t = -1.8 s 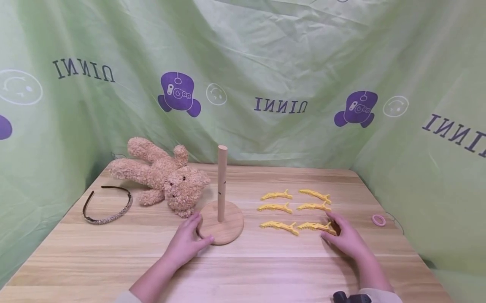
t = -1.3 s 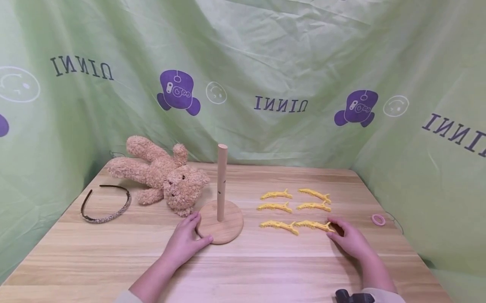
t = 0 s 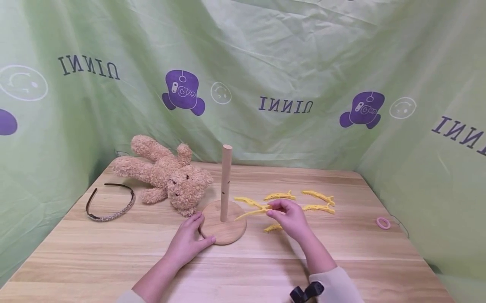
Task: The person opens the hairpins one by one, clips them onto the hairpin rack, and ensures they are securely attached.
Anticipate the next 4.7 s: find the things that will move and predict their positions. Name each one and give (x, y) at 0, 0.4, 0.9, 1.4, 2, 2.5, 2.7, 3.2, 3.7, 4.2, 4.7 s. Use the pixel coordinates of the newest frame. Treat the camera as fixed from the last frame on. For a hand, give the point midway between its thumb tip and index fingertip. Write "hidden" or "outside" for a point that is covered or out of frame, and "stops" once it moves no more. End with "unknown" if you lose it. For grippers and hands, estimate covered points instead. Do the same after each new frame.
yellow hair clip: (254, 208) (234, 204) (230, 204) stops
yellow hair clip: (273, 227) (273, 227) (273, 227) (273, 227) (273, 227) (273, 227) (273, 227) (273, 227) (283, 229) (281, 222) (277, 204)
right hand: (268, 210) (249, 206) (243, 205) (242, 205) (257, 208) (281, 214) (288, 217) (295, 228) (295, 229) (297, 226) (294, 209)

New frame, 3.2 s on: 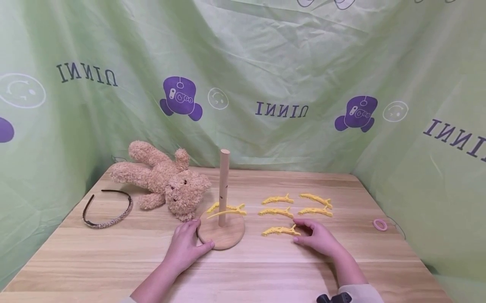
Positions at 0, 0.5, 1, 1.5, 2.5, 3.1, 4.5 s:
yellow hair clip: (281, 230) (281, 230) (279, 224) (274, 206) (228, 202) (226, 204) (227, 206)
right hand: (294, 231) (293, 232) (295, 229) (291, 212) (244, 202) (241, 203) (269, 205)

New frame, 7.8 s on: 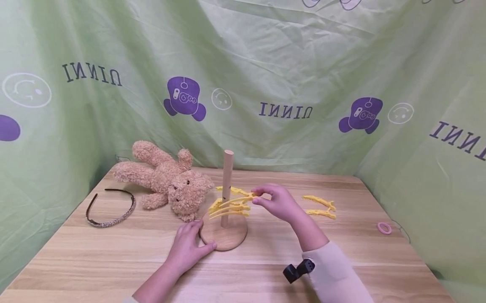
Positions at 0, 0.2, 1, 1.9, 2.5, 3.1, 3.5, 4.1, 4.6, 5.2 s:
yellow hair clip: (320, 212) (320, 212) (320, 212) (320, 212) (320, 212) (320, 212) (319, 214) (313, 219) (314, 206) (289, 199)
right hand: (253, 198) (247, 199) (243, 202) (260, 199) (307, 205) (328, 212) (329, 214) (326, 223) (325, 215) (304, 203)

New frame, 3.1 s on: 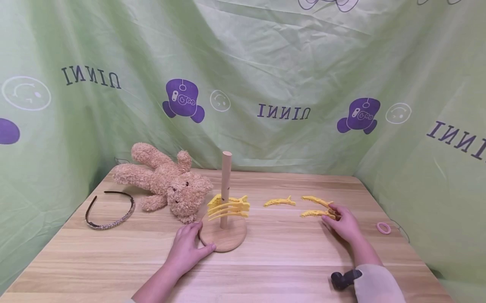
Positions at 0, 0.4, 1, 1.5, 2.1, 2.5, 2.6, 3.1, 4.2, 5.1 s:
yellow hair clip: (318, 213) (318, 214) (312, 219) (312, 206) (288, 199) (268, 195) (263, 193) (235, 192) (229, 197) (229, 198)
right hand: (327, 212) (328, 214) (325, 223) (324, 215) (303, 203) (284, 199) (279, 198) (253, 195) (243, 198) (261, 191)

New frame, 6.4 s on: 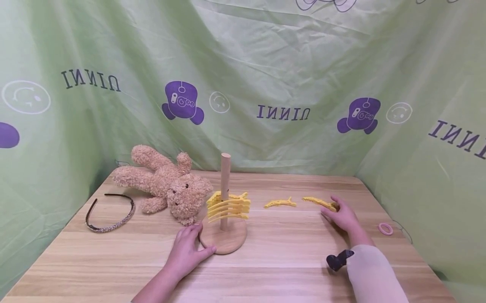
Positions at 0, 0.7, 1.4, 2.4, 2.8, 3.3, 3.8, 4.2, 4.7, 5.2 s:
yellow hair clip: (319, 201) (318, 201) (314, 200) (273, 187) (248, 187) (230, 190) (228, 191) (228, 193) stops
right hand: (329, 204) (333, 208) (327, 205) (291, 192) (264, 190) (248, 191) (246, 192) (245, 193) (245, 193) (259, 186)

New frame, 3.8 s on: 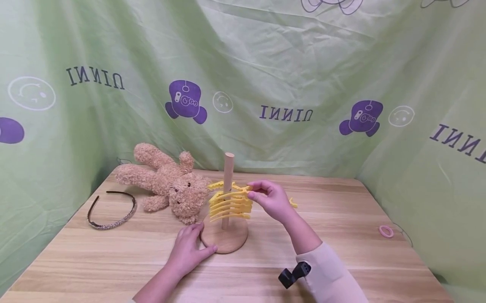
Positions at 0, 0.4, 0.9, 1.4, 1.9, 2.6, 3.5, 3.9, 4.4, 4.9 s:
right hand: (248, 191) (247, 193) (247, 193) (261, 187) (286, 191) (291, 200) (292, 206) (295, 207) (298, 198) (297, 191)

